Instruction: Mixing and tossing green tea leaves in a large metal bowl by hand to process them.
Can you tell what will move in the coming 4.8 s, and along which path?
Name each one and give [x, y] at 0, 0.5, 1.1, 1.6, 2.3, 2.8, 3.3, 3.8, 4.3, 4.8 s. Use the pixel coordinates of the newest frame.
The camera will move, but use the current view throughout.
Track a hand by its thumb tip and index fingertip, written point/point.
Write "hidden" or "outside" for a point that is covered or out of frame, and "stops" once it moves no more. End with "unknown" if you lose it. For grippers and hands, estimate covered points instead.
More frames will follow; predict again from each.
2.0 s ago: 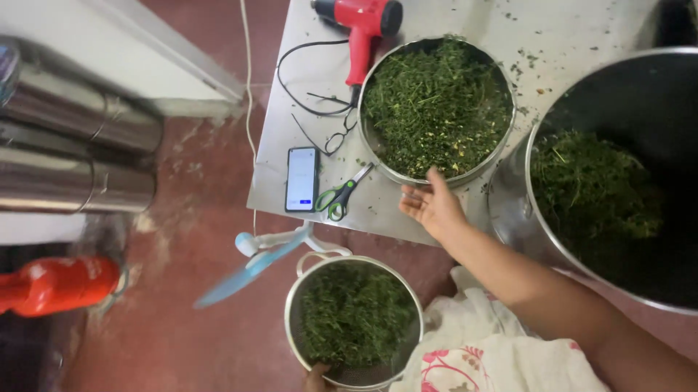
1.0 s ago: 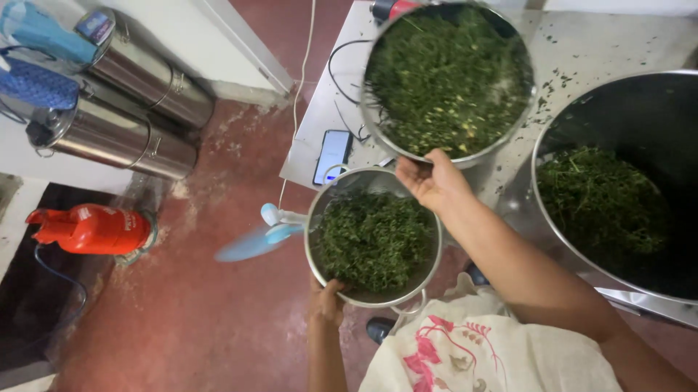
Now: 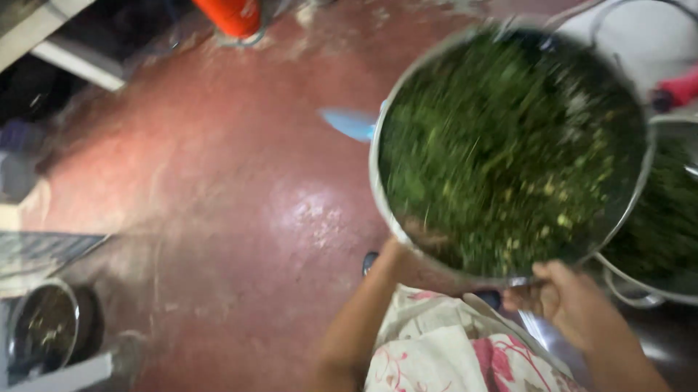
round metal sieve pan: [513, 152] [283, 230] [342, 217] [353, 220] [350, 218] stops
pile of green leaves with yellow flecks: [504, 152] [281, 227] [341, 216] [353, 218] [352, 219] [354, 210] [354, 213] [348, 212] stops
left hand: [365, 217]/[381, 215] [221, 230]/[225, 227] [297, 211]/[284, 207] [342, 224]/[353, 217] [326, 214]/[336, 204] [333, 199]/[347, 192] [326, 223]/[347, 208] [331, 237]/[330, 217] [323, 211]/[326, 204] [328, 256]/[333, 242]
right hand: [534, 268]/[515, 282] [340, 251]/[342, 265] [375, 238]/[385, 242] [378, 246]/[392, 249] [375, 245]/[390, 245] [375, 246]/[384, 244] [372, 247]/[391, 247] [373, 246]/[385, 243] stops

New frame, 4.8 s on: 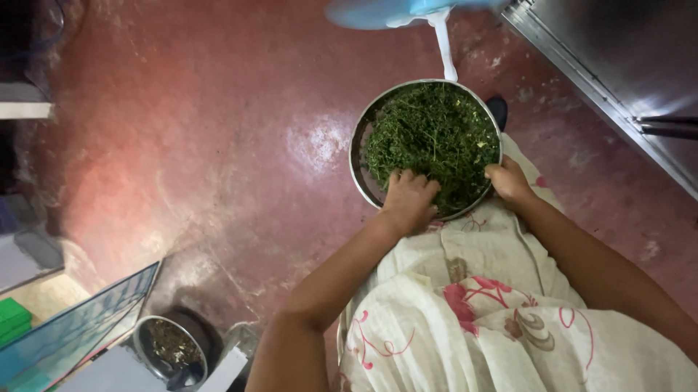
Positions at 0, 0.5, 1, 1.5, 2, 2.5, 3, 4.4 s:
left hand: [436, 211]/[434, 191] [394, 157]/[393, 142] [367, 155]/[369, 140] [386, 159]/[393, 146] [371, 124]/[371, 106] [384, 165]/[353, 155] [386, 180]/[376, 176] [389, 182]/[371, 172]
right hand: [484, 173]/[486, 164] [487, 175]/[490, 161] [482, 176]/[484, 169] [478, 176]/[480, 163] [482, 177]/[482, 166] [488, 175]/[490, 166] [502, 168]/[506, 165] [435, 186]/[429, 175]

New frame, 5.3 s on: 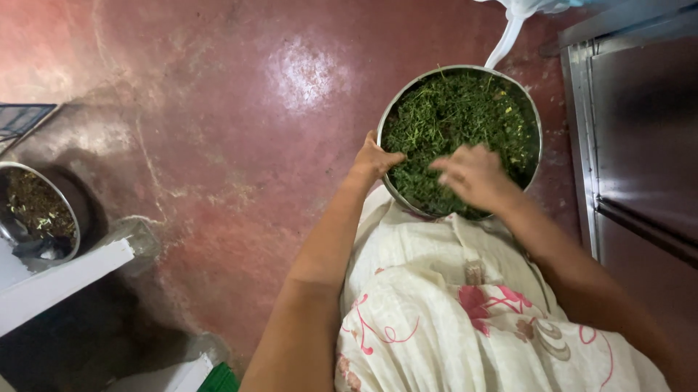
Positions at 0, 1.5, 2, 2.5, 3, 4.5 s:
right hand: [440, 179]/[435, 168] [502, 140]/[502, 135] [464, 154]/[460, 143] [465, 158]/[458, 143] [493, 108]/[501, 93] [488, 166]/[488, 158]

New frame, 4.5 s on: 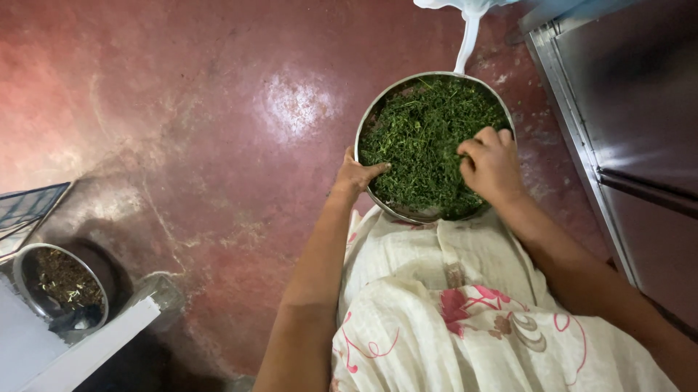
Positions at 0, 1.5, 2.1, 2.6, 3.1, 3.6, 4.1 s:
left hand: [385, 164]/[364, 153] [386, 168]/[369, 154] [381, 171]/[367, 153] [381, 169]/[364, 152] [385, 168]/[369, 150] [385, 167]/[373, 151] [367, 169]/[356, 158]
right hand: [466, 162]/[463, 154] [452, 181]/[436, 166] [478, 148]/[473, 129] [427, 198]/[407, 157] [431, 153]/[417, 143] [437, 119]/[424, 116] [452, 160]/[467, 116]

